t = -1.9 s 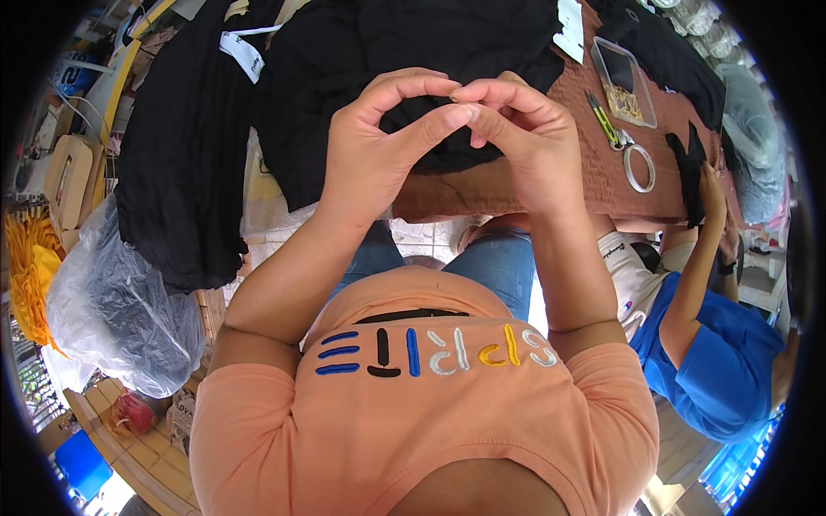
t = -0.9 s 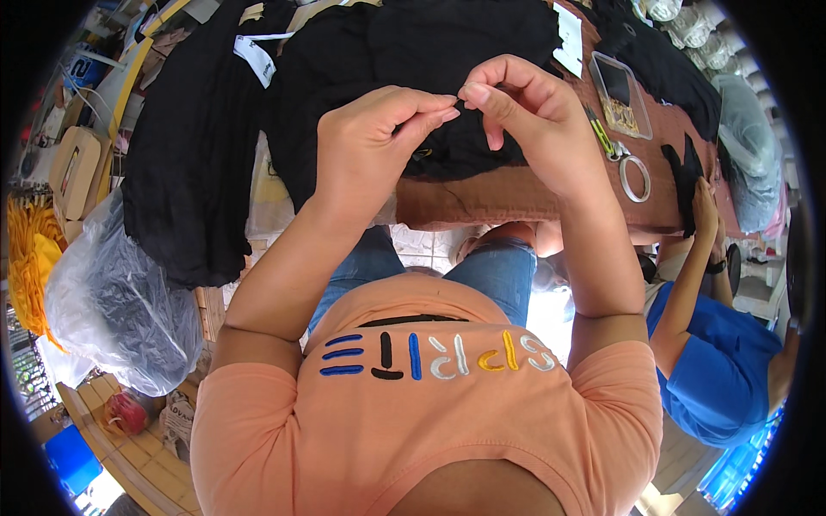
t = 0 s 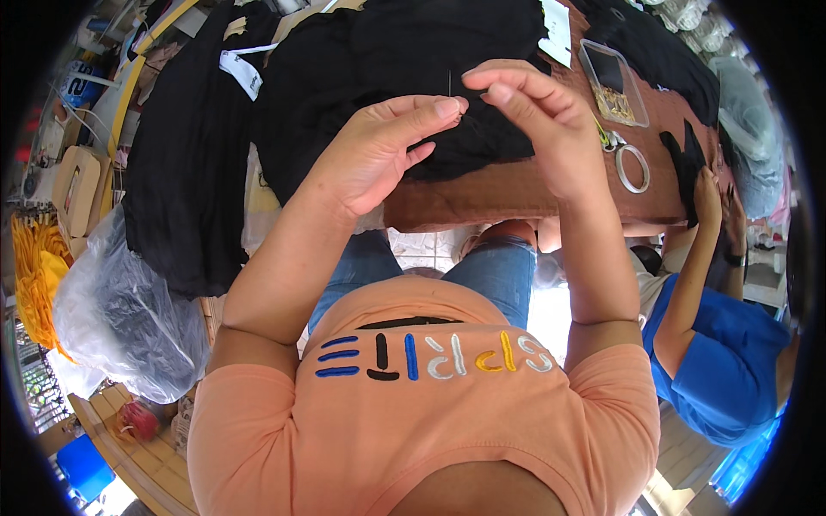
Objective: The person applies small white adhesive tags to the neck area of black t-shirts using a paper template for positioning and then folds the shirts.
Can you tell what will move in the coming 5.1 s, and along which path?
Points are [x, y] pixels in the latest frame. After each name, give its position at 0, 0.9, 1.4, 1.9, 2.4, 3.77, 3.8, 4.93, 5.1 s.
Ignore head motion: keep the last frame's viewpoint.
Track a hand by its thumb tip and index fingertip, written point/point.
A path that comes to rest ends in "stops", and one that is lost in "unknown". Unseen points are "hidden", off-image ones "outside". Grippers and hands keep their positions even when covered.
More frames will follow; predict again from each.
black t-shirt with gold chest badge: [387, 71] [387, 71] [387, 71] [387, 71] [404, 86] [398, 113] [397, 112] [376, 63] [365, 67]
sewing needle with thread: [450, 85] [614, 77] [617, 57] hidden hidden hidden hidden hidden hidden
left hand: [446, 106]/[455, 108] [530, 118]/[534, 123] [515, 150]/[520, 143] [491, 150]/[496, 142] [344, 141]/[343, 121] [339, 124]/[342, 98] [329, 124]/[335, 99] outside outside
right hand: [481, 101]/[475, 77] [621, 93]/[613, 86] [625, 65]/[621, 63] [568, 63]/[571, 39] [536, 40]/[537, 22] [447, 83]/[454, 68] [456, 72]/[465, 57] outside outside

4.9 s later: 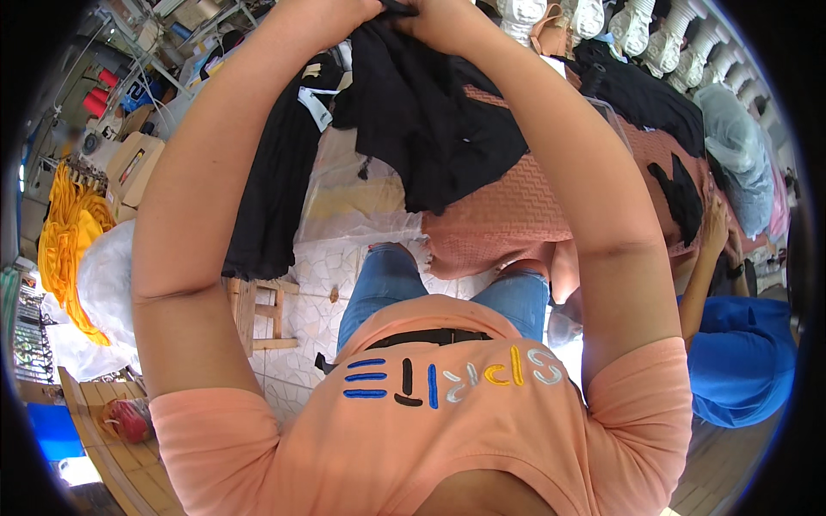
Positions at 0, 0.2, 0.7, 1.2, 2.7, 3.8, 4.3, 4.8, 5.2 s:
black t-shirt with gold chest badge: [419, 110] [407, 115] [376, 111] [426, 192] [428, 191] [400, 145] [419, 169] [429, 182] [434, 188]
small white paper strip: hidden hidden [429, 57] [558, 191] [454, 186] [482, 107] [484, 147] [485, 168] [485, 179]
left hand: [367, 9]/[382, 2] [309, 20]/[324, 10] unknown
right hand: [394, 28]/[389, 19] [433, 10]/[426, 6] outside [549, 55]/[552, 48] [475, 132]/[479, 122] [599, 8]/[588, 8] unknown

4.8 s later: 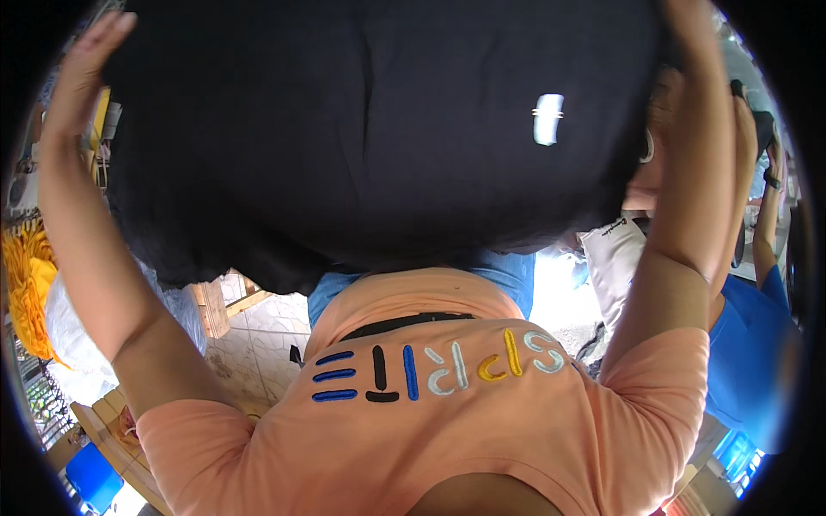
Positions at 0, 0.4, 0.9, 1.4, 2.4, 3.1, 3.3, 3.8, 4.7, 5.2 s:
black t-shirt with gold chest badge: [395, 127] [401, 124] [416, 116] [396, 113] [415, 122] [415, 122] [415, 122] [415, 122] [409, 116] [379, 62]
small white paper strip: [477, 107] [471, 111] [465, 104] [463, 101] [531, 155] [619, 188] stops

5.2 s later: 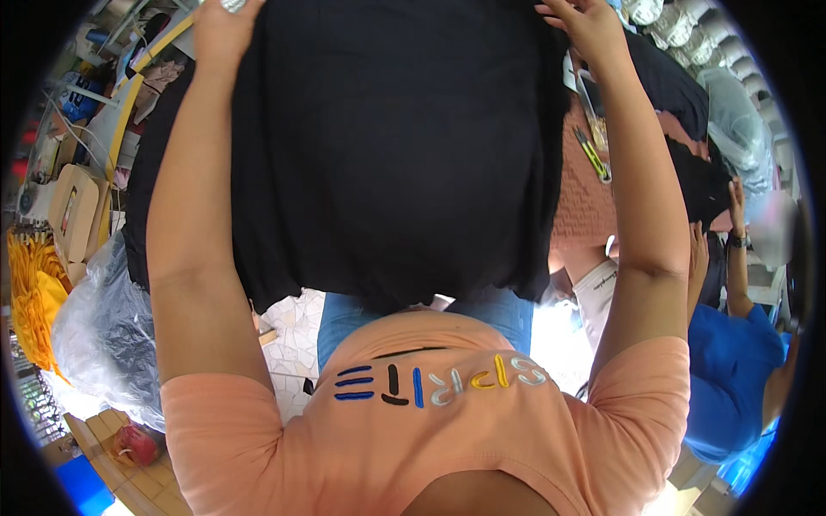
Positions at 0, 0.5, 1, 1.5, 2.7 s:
black t-shirt with gold chest badge: [400, 142] [431, 161] [428, 154] [420, 170] [437, 169]
left hand: outside [494, 261]/[501, 239] [509, 228]/[511, 217] [726, 450]/[736, 438] [321, 90]/[311, 32]
right hand: [553, 1]/outside [547, 251]/[559, 257] [590, 218]/[583, 232] [526, 175]/[513, 155] [578, 108]/[604, 89]

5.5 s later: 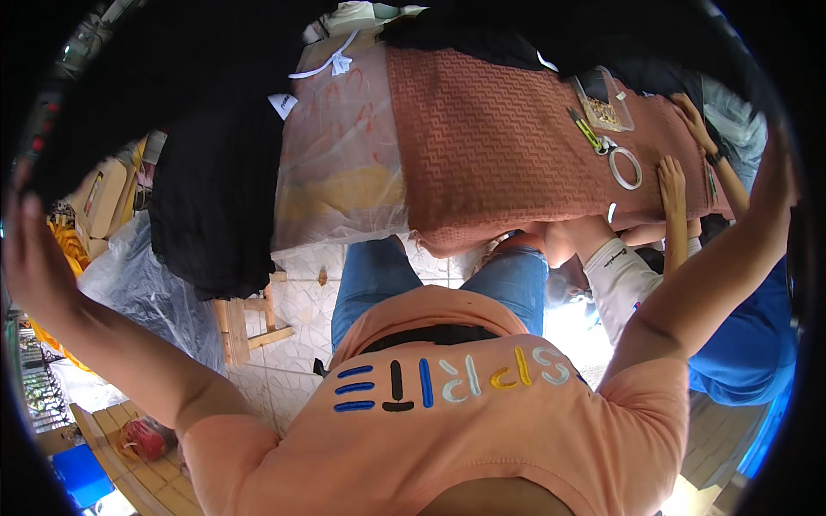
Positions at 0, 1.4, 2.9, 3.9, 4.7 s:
black t-shirt with gold chest badge: [219, 45] [389, 125] [61, 212] [220, 170] [220, 170]
left hand: [56, 233]/[37, 200] [299, 114]/[297, 98] [42, 286]/[31, 266] [302, 231]/[302, 214] [380, 203]/[375, 182]
right hand: [742, 132]/[733, 115] [480, 33]/[482, 29] outside [365, 124]/[358, 117] [466, 68]/[470, 61]

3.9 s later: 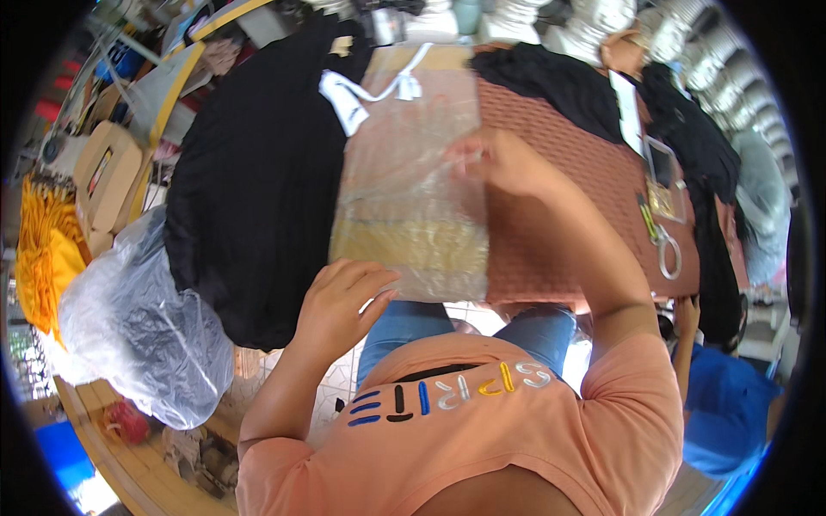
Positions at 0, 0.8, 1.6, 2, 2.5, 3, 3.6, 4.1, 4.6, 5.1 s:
crumpled black t-shirt: [552, 81] [552, 81] [552, 81] [536, 139] [570, 174] [578, 200] [557, 195] [586, 193] [598, 194] [598, 203]
yellow-green thread snips: [648, 219] [648, 219] [648, 219] [648, 219] [648, 219] [648, 219] [648, 219] [648, 219] [637, 217] [625, 215]
left hand: [384, 294]/[389, 276] [457, 262]/[456, 237] [627, 449]/[659, 431] [656, 510]/[688, 475] [557, 198]/[553, 165] [502, 120]/[494, 114] [518, 124]/[510, 110] [573, 200]/[570, 181] [592, 200]/[592, 186] [584, 225]/[589, 189]
right hand: [465, 176]/[455, 162] [573, 139]/[576, 131] [528, 231]/[529, 226] [536, 155]/[538, 141] [515, 259]/[517, 247] [545, 292]/[550, 283] [543, 191]/[543, 204] [586, 210]/[582, 210] [629, 208]/[632, 203] [631, 213]/[626, 210]

